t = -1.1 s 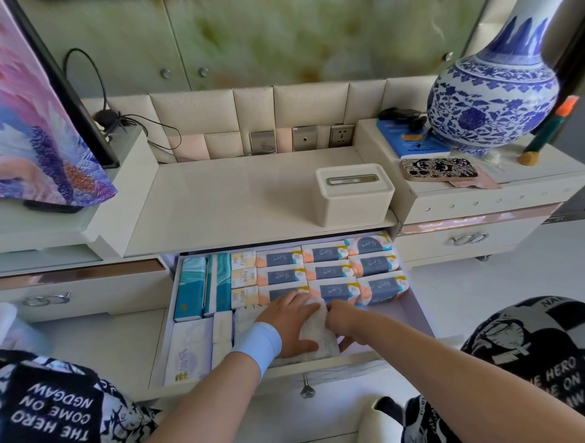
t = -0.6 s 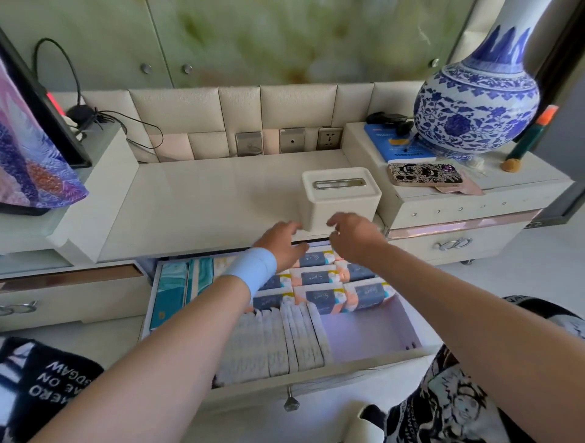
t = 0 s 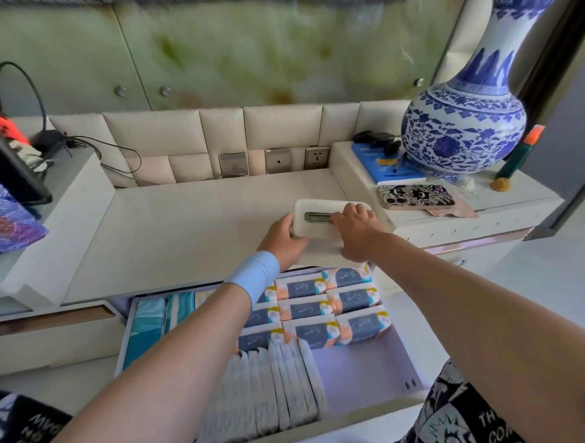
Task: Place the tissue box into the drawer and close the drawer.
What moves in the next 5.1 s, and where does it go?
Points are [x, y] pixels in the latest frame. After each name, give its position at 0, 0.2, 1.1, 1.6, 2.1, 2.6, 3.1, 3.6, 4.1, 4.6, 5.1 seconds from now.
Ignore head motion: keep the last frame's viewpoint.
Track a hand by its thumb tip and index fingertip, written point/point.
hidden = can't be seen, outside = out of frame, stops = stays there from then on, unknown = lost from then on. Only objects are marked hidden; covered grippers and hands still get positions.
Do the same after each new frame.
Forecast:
white plastic tissue box: [327, 228] [329, 241] [382, 385] [376, 387] [384, 414] [380, 424] outside outside stops
cream drawer with metal knob: [270, 365] [270, 365] [270, 365] [270, 365] [270, 365] [270, 365] [270, 365] [268, 378] [258, 353] [259, 341] [255, 311]
left hand: [308, 237]/[309, 224] [301, 248]/[299, 234] [297, 379]/[314, 377] [302, 377]/[315, 373] [300, 377]/[316, 376] [322, 385]/[325, 344] [319, 403]/[326, 342] outside/[302, 369] [277, 381]/[275, 349] [252, 367]/[241, 380] [202, 310]/[206, 319]
right hand: [345, 245]/[336, 218] [347, 257]/[337, 232] [404, 381]/[377, 338] [385, 374]/[361, 328] [389, 382]/[365, 337] [365, 384]/[359, 361] [348, 387]/[340, 349] [342, 431]/[320, 364] [329, 367]/[329, 328] [328, 354]/[330, 360] [317, 300]/[311, 302]

